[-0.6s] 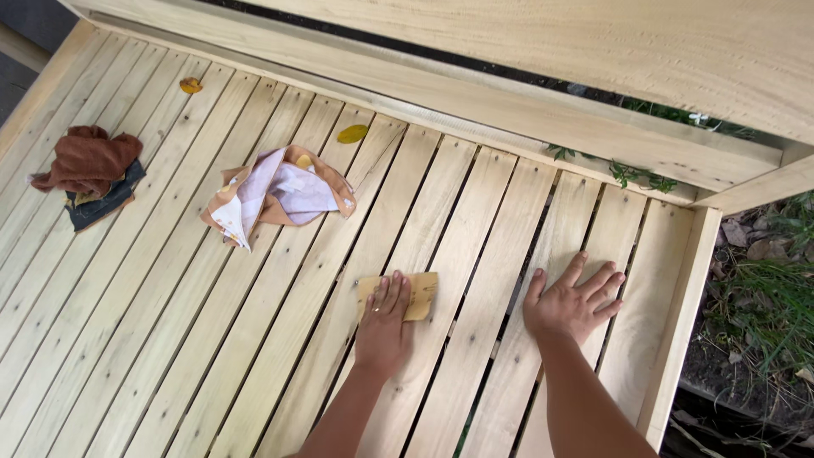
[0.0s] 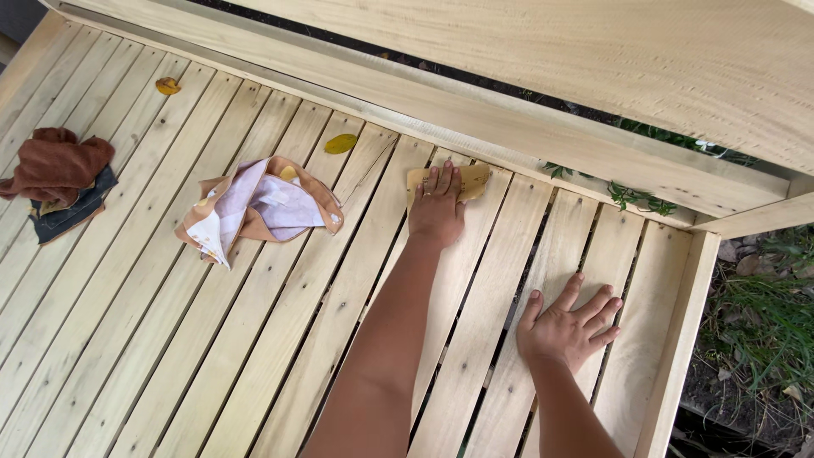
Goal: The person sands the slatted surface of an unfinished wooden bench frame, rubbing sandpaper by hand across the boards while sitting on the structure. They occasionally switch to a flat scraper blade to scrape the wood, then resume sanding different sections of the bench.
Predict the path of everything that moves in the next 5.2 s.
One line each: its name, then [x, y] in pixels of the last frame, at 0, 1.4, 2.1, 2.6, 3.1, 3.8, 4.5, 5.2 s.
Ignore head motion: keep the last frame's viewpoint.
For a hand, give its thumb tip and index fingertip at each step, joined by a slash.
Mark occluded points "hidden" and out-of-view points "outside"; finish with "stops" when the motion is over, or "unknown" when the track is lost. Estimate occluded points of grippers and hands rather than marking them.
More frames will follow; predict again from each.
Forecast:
tan sandpaper sheet: [448, 184] [380, 353] [409, 289] [450, 203] [388, 356] [428, 246] [450, 210] [428, 295]
left hand: [462, 204]/[455, 170] [392, 372]/[386, 328] [419, 312]/[417, 270] [461, 224]/[456, 192] [394, 376]/[395, 326] [438, 265]/[435, 226] [466, 227]/[456, 190] [360, 255]/[326, 190]
right hand: [539, 294]/[584, 275] [539, 291]/[582, 273] [538, 291]/[582, 274] [535, 298]/[579, 282] [536, 294]/[579, 277] [535, 294]/[578, 278] [535, 291]/[580, 273] [508, 242]/[533, 194]

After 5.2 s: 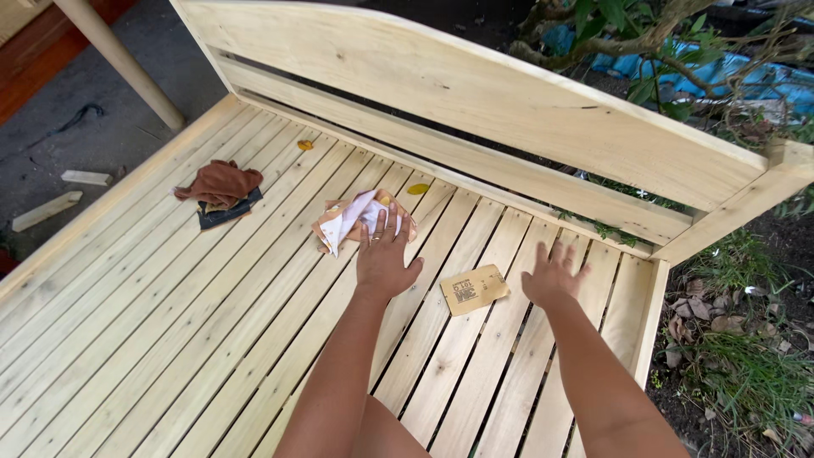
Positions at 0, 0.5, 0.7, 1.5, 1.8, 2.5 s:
left hand: [420, 261]/[405, 213] [384, 215]/[360, 161] [380, 215]/[356, 160] [363, 214]/[337, 156] stops
right hand: [524, 273]/[543, 240] [455, 208]/[456, 155] [426, 213]/[425, 156] stops

